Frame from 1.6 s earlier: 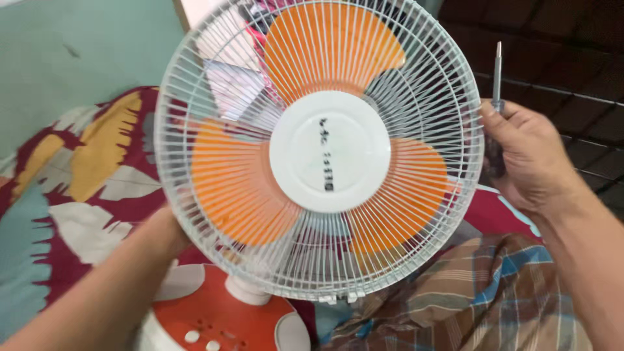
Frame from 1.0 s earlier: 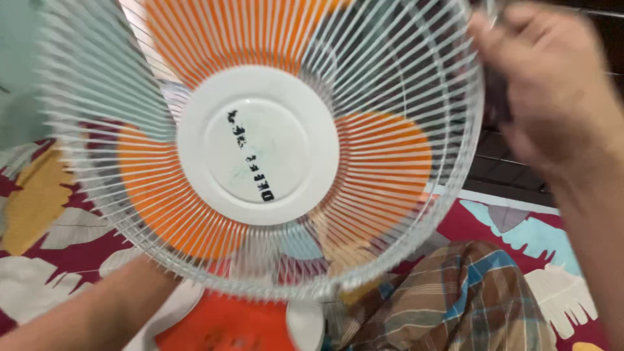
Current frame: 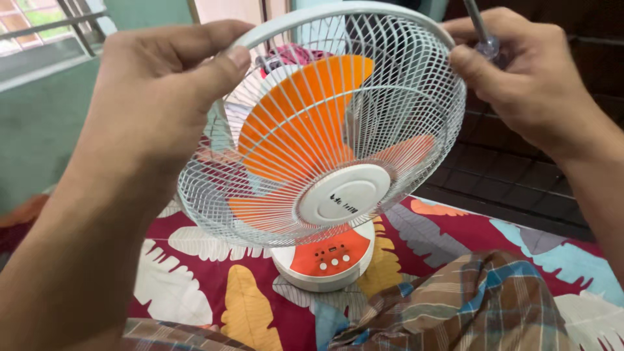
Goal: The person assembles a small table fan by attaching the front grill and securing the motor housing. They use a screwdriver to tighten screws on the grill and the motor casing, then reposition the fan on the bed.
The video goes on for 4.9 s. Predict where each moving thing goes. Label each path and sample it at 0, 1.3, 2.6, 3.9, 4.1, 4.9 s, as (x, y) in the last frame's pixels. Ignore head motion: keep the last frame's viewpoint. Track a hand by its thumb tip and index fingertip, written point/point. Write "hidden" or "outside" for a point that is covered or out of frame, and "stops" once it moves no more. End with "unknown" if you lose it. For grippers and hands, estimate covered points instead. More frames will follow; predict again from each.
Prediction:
white and orange table fan: (322, 156) (317, 162) (317, 164) (311, 166) (313, 169) (320, 170)
clear-handled screwdriver: (487, 44) (433, 201) (436, 188) hidden hidden hidden
left hand: (257, 58)/(262, 29) (224, 242)/(235, 228) (233, 233)/(270, 216) (317, 270)/(313, 271) (317, 269)/(310, 274) (300, 251)/(295, 255)
right hand: (446, 67)/(444, 42) (424, 181)/(420, 187) (427, 174)/(420, 186) (361, 250)/(363, 259) (358, 250)/(360, 261) (368, 233)/(367, 247)

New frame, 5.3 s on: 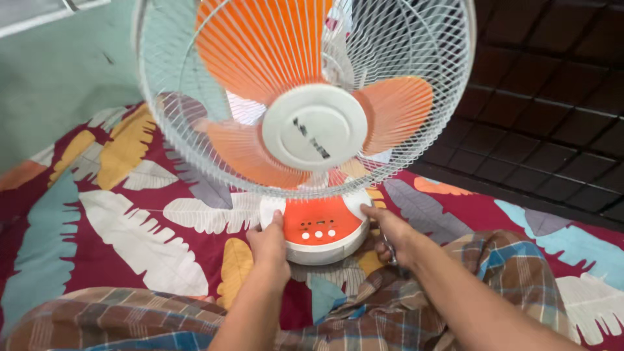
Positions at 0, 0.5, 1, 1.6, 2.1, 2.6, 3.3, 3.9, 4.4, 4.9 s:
white and orange table fan: (312, 127) (334, 108) (306, 97) (292, 102) (295, 101) (295, 101) (308, 101) (305, 137) (296, 140) (297, 148)
clear-handled screwdriver: (388, 250) (372, 240) (350, 226) (341, 222) (337, 217) (335, 222) (349, 237) (427, 180) (400, 114) (379, 60)
left hand: (280, 213)/(263, 222) (274, 212)/(266, 217) (275, 194)/(268, 196) (321, 249)/(313, 196) (311, 249)/(298, 195) (314, 245)/(310, 192) (285, 183)/(279, 173) (341, 188)/(338, 176) (325, 185)/(319, 173) (326, 185)/(312, 169)
right hand: (364, 207)/(362, 227) (379, 213)/(385, 228) (341, 259)/(334, 193) (334, 252)/(321, 191) (335, 245)/(324, 186) (335, 247)/(327, 185) (346, 257)/(345, 197) (402, 178)/(399, 178) (462, 78)/(448, 82) (366, 70)/(356, 76)

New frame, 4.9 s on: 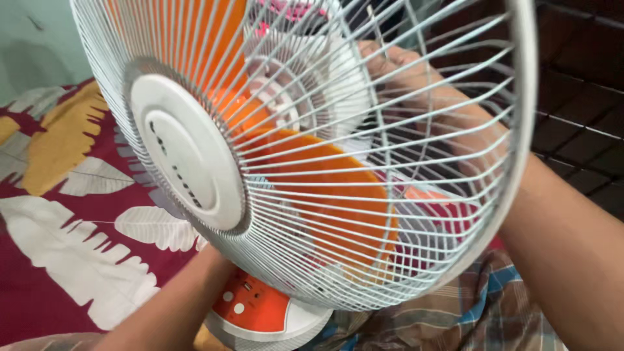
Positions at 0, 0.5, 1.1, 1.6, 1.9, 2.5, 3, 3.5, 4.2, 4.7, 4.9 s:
white and orange table fan: (273, 156) (229, 196) (235, 149) (249, 138) (253, 137) (249, 124) (244, 125) (240, 126) (252, 135) (248, 128) (253, 123)
clear-handled screwdriver: (382, 47) (380, 101) (505, 64) (429, 166) (425, 185) (373, 197) (364, 205) (418, 79) (512, 152) (487, 134) (490, 141)
left hand: (310, 200)/(292, 177) (335, 196)/(300, 166) (348, 208)/(307, 171) (377, 217)/(321, 183) (375, 214)/(334, 181) (341, 235)/(325, 190) (305, 209)/(294, 214) (315, 215)/(301, 229) (312, 217)/(334, 232) (308, 204)/(333, 241) (308, 202)/(334, 238)
right hand: (365, 60)/(351, 66) (352, 112)/(345, 88) (430, 63)/(449, 35) (405, 152)/(396, 145) (385, 190)/(371, 176) (324, 215)/(328, 192) (321, 215)/(327, 203) (352, 126)/(404, 21) (409, 216)/(439, 90) (390, 178)/(428, 85) (385, 174)/(421, 94)

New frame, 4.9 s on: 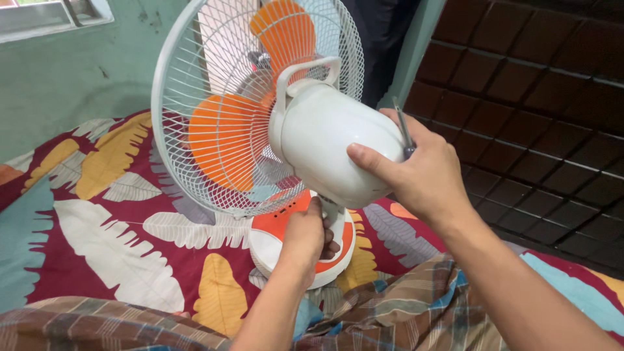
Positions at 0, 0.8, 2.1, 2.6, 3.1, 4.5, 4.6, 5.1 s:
white and orange table fan: (283, 137) (285, 143) (275, 141) (284, 138) (285, 140) (286, 142) (293, 145) (295, 137)
clear-handled screwdriver: (407, 141) (408, 148) (376, 154) (393, 160) (384, 151) (446, 165) (436, 183) (374, 180)
left hand: (312, 197)/(329, 224) (324, 217)/(310, 209) (283, 169)/(281, 166) (250, 83)/(264, 79) (266, 79)/(278, 84) (317, 150)/(286, 104) (370, 188)/(325, 113) (350, 151)/(328, 82)
right hand: (353, 153)/(376, 121) (355, 159)/(375, 128) (336, 178)/(377, 110) (339, 184)/(379, 117) (335, 179)/(373, 109) (419, 150)/(401, 154) (409, 177)/(396, 171) (357, 184)/(349, 167)

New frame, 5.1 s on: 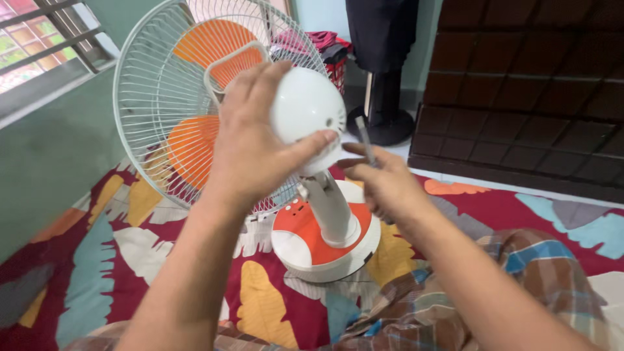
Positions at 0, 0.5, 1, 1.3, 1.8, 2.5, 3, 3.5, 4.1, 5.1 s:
white and orange table fan: (258, 137) (247, 136) (246, 137) (253, 136) (256, 140) (248, 141) stops
clear-handled screwdriver: (371, 161) (326, 160) (332, 143) (343, 164) (359, 135) (327, 109) (301, 109) (293, 101) stops
left hand: (325, 139)/(281, 66) (259, 111)/(225, 58) (257, 113)/(223, 60) (277, 122)/(241, 61) (287, 131)/(256, 68) (241, 115)/(225, 66) (242, 117)/(222, 67) (246, 116)/(226, 64) (258, 113)/(236, 64) (196, 68)/(201, 64)
right hand: (351, 170)/(344, 151) (307, 173)/(302, 164) (325, 162)/(315, 151) (355, 126)/(322, 140) (363, 151)/(356, 122) (330, 119)/(323, 95) (305, 117)/(303, 91) (305, 104)/(292, 78) (298, 87)/(307, 78) (299, 86)/(307, 86)

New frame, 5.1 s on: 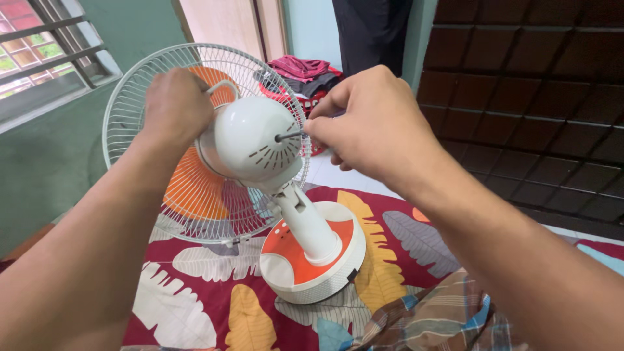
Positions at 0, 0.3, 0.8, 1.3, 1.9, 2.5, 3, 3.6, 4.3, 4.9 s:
clear-handled screwdriver: (296, 135) (311, 126) (302, 138) (304, 138) (323, 123) (295, 129) (286, 122) (271, 132) (294, 129) (283, 131)
right hand: (307, 124)/(313, 123) (302, 130)/(310, 114) (309, 134)/(329, 134) (312, 145)/(315, 133) (333, 135)/(331, 108) (300, 131)/(296, 114) (295, 126)/(288, 112) (286, 130)/(289, 121) (301, 134)/(303, 115) (292, 134)/(296, 121)

